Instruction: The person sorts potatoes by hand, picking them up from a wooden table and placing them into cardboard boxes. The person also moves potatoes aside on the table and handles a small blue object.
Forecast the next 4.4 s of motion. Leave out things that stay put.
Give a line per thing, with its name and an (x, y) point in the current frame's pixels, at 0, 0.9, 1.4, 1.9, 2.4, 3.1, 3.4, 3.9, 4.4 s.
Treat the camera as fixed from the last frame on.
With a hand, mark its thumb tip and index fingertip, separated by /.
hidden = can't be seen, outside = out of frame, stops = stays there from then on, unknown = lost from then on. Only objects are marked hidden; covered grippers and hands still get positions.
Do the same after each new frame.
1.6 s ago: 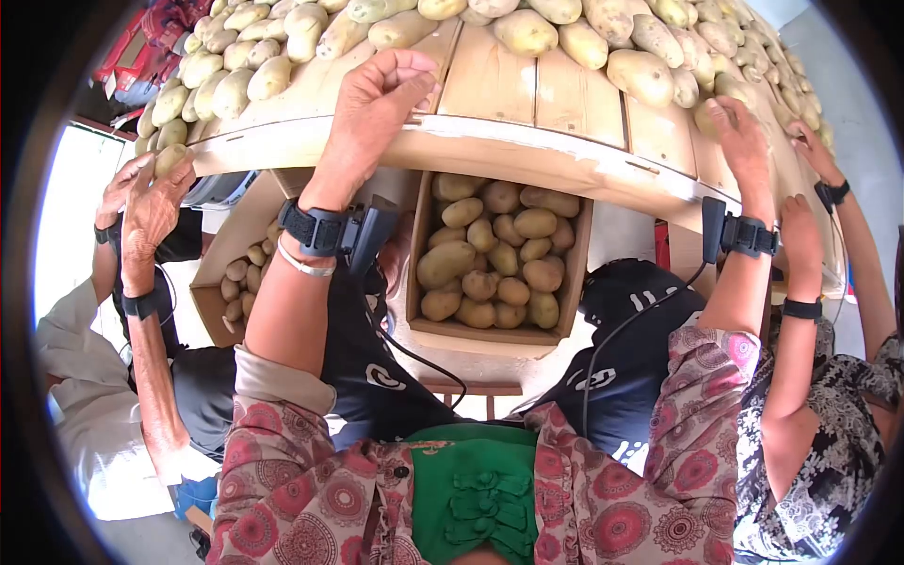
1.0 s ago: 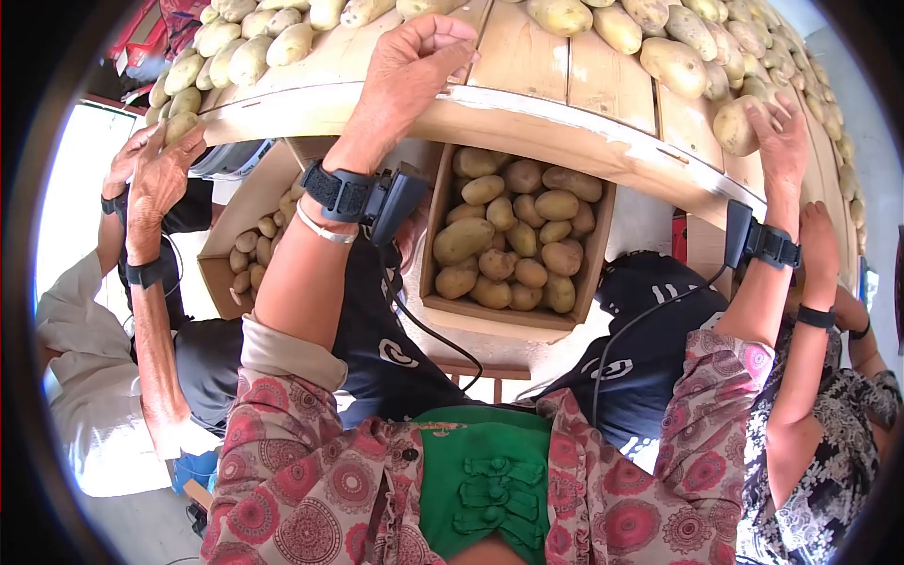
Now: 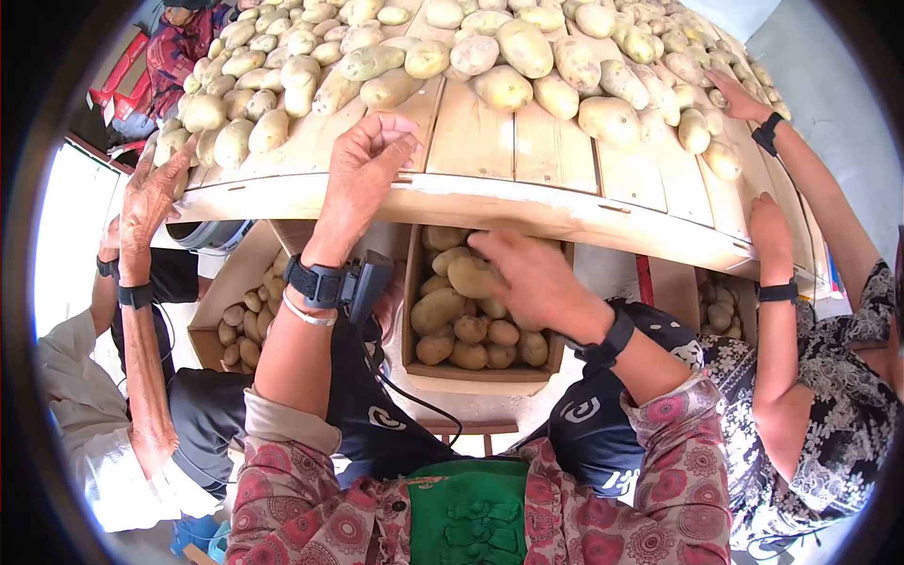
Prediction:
large tan potato: (609, 120) (596, 128) (552, 202) (487, 293) stops
brownish potato: hidden hidden hidden (628, 82) (630, 85) (563, 109) (522, 262) (531, 295) (531, 295)
right hand: (489, 279)/(478, 245) (582, 123)/(610, 98) (529, 223)/(525, 181) (516, 208)/(512, 195) (624, 91)/(649, 66) (571, 111)/(561, 82) (529, 274)/(513, 260) (604, 118)/(616, 87) (617, 133)/(629, 109)

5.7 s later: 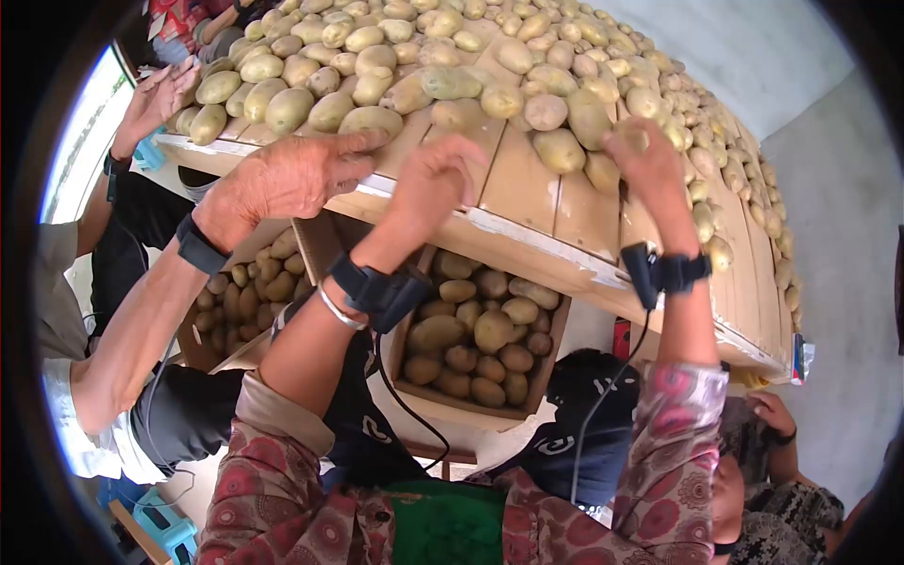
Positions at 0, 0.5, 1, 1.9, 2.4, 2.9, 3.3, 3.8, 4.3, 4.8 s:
long pear-shaped potato: (589, 119) (585, 114) (535, 180) (527, 192) (483, 184) (495, 340) (517, 372) stops
large blotchy potato: (631, 140) hidden hidden (514, 316) (493, 330) stops
yellow-green oval potato: (651, 186) (651, 186) (651, 186) (651, 186) (651, 186) (651, 186) (651, 186) (651, 186) (651, 186) (625, 205)
left hand: (455, 181)/(484, 166) (475, 203)/(497, 199) (520, 200)/(531, 140) (524, 215)/(519, 167) (490, 185)/(501, 171) (488, 359)/(488, 323) (512, 392)/(526, 359) (525, 329)/(549, 311) (445, 190)/(404, 201) (432, 192)/(410, 200)
right hand: (607, 137)/(635, 125) (570, 121)/(604, 129) (539, 212)/(571, 185) (510, 335)/(498, 310) (492, 302)/(491, 277) (652, 204)/(622, 201) (665, 212)/(637, 206) (665, 222)/(637, 213) (686, 209)/(694, 195) (603, 214)/(634, 192)

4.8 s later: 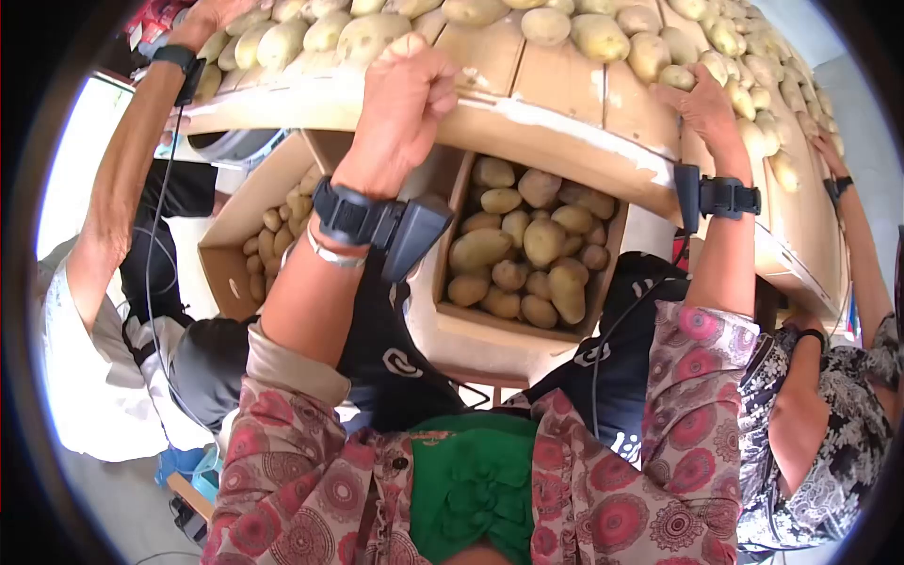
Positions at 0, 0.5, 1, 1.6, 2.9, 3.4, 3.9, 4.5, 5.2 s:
yellow-green oval potato: (678, 79) (549, 202) hidden hidden hidden hidden hidden hidden hidden
plump yellow spotted potato: (600, 37) (600, 37) (600, 37) (600, 37) (596, 32) (597, 46) (602, 89) (529, 197) (529, 197)
round pinkish potato: (545, 25) (545, 25) (545, 25) (545, 25) (545, 25) (541, 27) (556, 85) (528, 73) (495, 269)
left hand: (458, 44)/(432, 51) (478, 34)/(464, 43) (489, 26)/(458, 30) (461, 19)/(451, 28) (439, 14)/(406, 26) (474, 46)/(472, 31) (561, 102)/(568, 60) (553, 72)/(553, 63) (511, 245)/(537, 233)
right hand: (656, 86)/(685, 68) (557, 219)/(545, 177) (608, 78)/(606, 51) (626, 65)/(622, 35) (571, 13)/(593, 11) (526, 24)/(561, 29) (558, 104)/(570, 68) (571, 143)/(558, 118) (669, 71)/(661, 63)

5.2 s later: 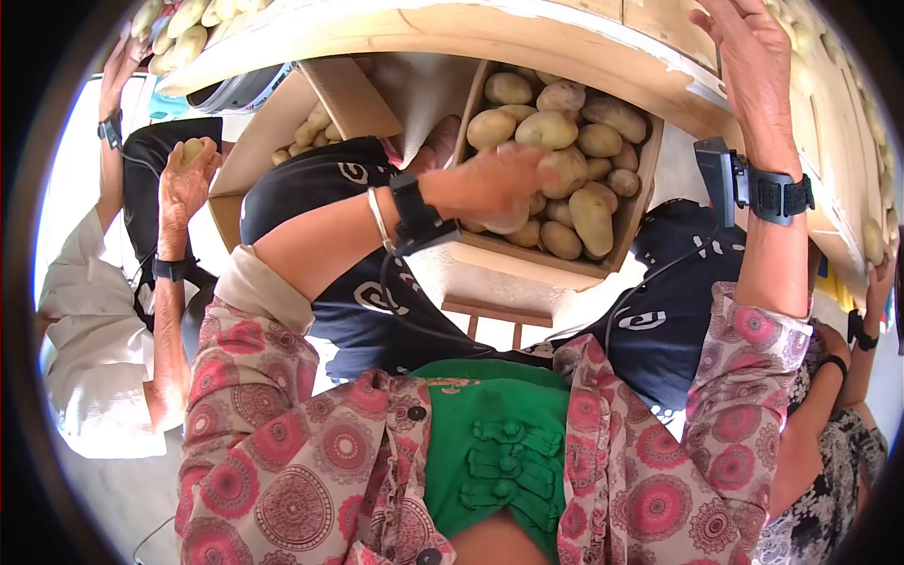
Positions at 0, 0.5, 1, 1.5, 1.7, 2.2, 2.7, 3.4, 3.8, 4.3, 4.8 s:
round pinkish potato: (503, 212) (506, 231) stops
long greenish potato: outside outside outside outside outside (474, 6) (549, 116) (541, 133) stops
long brown potato: outside outside outside outside outside outside outside outside (489, 41) (499, 72) (506, 96)
left hand: (515, 188)/(546, 174) outside outside outside outside outside outside outside outside (537, 147)/(556, 123) outside

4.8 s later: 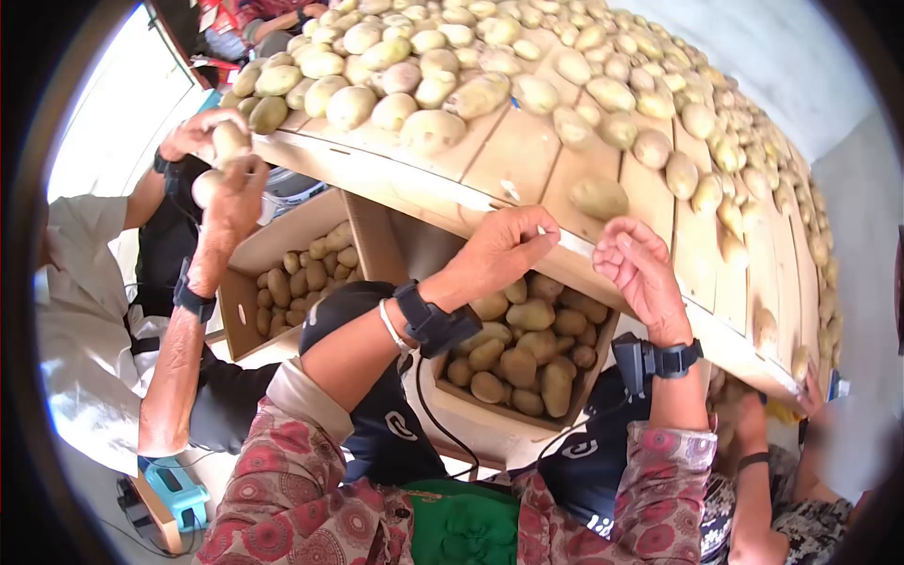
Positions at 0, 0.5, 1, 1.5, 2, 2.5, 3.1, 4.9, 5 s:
yellow oval potato: (597, 196) (590, 201) (591, 320) (584, 328) (571, 329) (571, 329) hidden hidden hidden
pale speckled potato: (572, 127) (572, 127) (572, 127) (572, 127) (572, 127) (566, 132) (567, 320) (530, 345) (530, 345)
pale oblong potato: (534, 93) (534, 93) (534, 93) (534, 93) (534, 93) (534, 93) (534, 93) (570, 261) (574, 324)
left hand: (555, 241)/(557, 243) (464, 183)/(466, 182) (449, 174)/(453, 169) (461, 175)/(464, 169) (441, 170)/(442, 162) (433, 164)/(435, 161) (456, 180)/(460, 175) (426, 167)/(427, 169) (426, 158)/(427, 159)
right hand: (621, 234)/(607, 229) (590, 229)/(593, 175) (585, 326)/(589, 291) (573, 341)/(593, 317) (542, 197)/(547, 172) (554, 147)/(577, 120) (556, 339)/(573, 321) (561, 293)/(575, 239) (565, 341)/(576, 290)

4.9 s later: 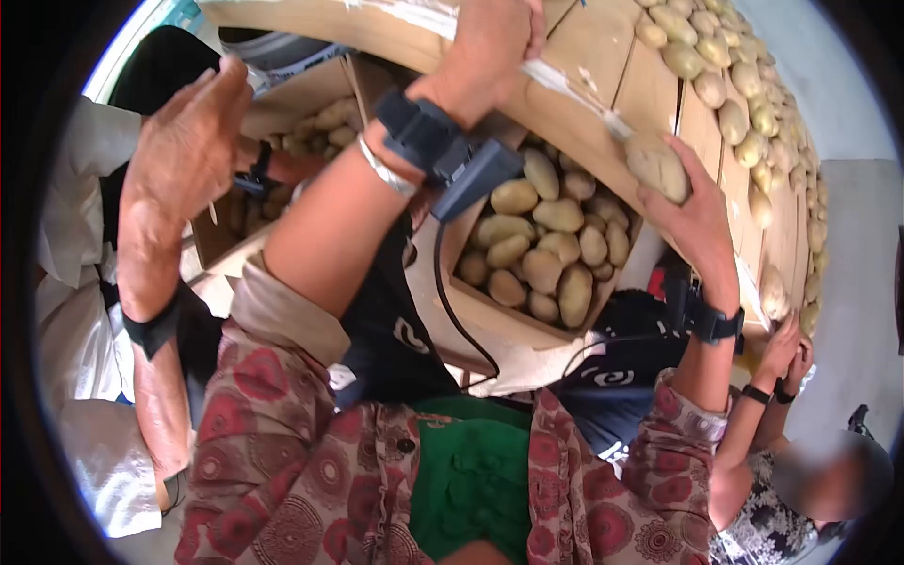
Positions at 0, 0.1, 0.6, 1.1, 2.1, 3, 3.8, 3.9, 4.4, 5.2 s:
pale oblong potato: (657, 167) (648, 232) (581, 208) (593, 201) hidden hidden hidden hidden hidden hidden
small blue object: outside outside outside outside hidden (687, 140) (682, 131) stops
left hand: (522, 25)/(528, 26) (524, 16)/(532, 15) (544, 27)/(553, 28) (551, 40)/(565, 34) (531, 26)/(542, 18) (693, 147)/(696, 143) (692, 142)/(693, 139) (694, 146)/(696, 142) (694, 142)/(702, 146) (691, 138)/(699, 144)
right hand: (645, 197)/(661, 146) (639, 248)/(649, 198) (576, 226)/(598, 186) (597, 225)/(612, 186) (581, 10)/(596, 15) (694, 153)/(689, 134) (695, 151)/(681, 139) stops

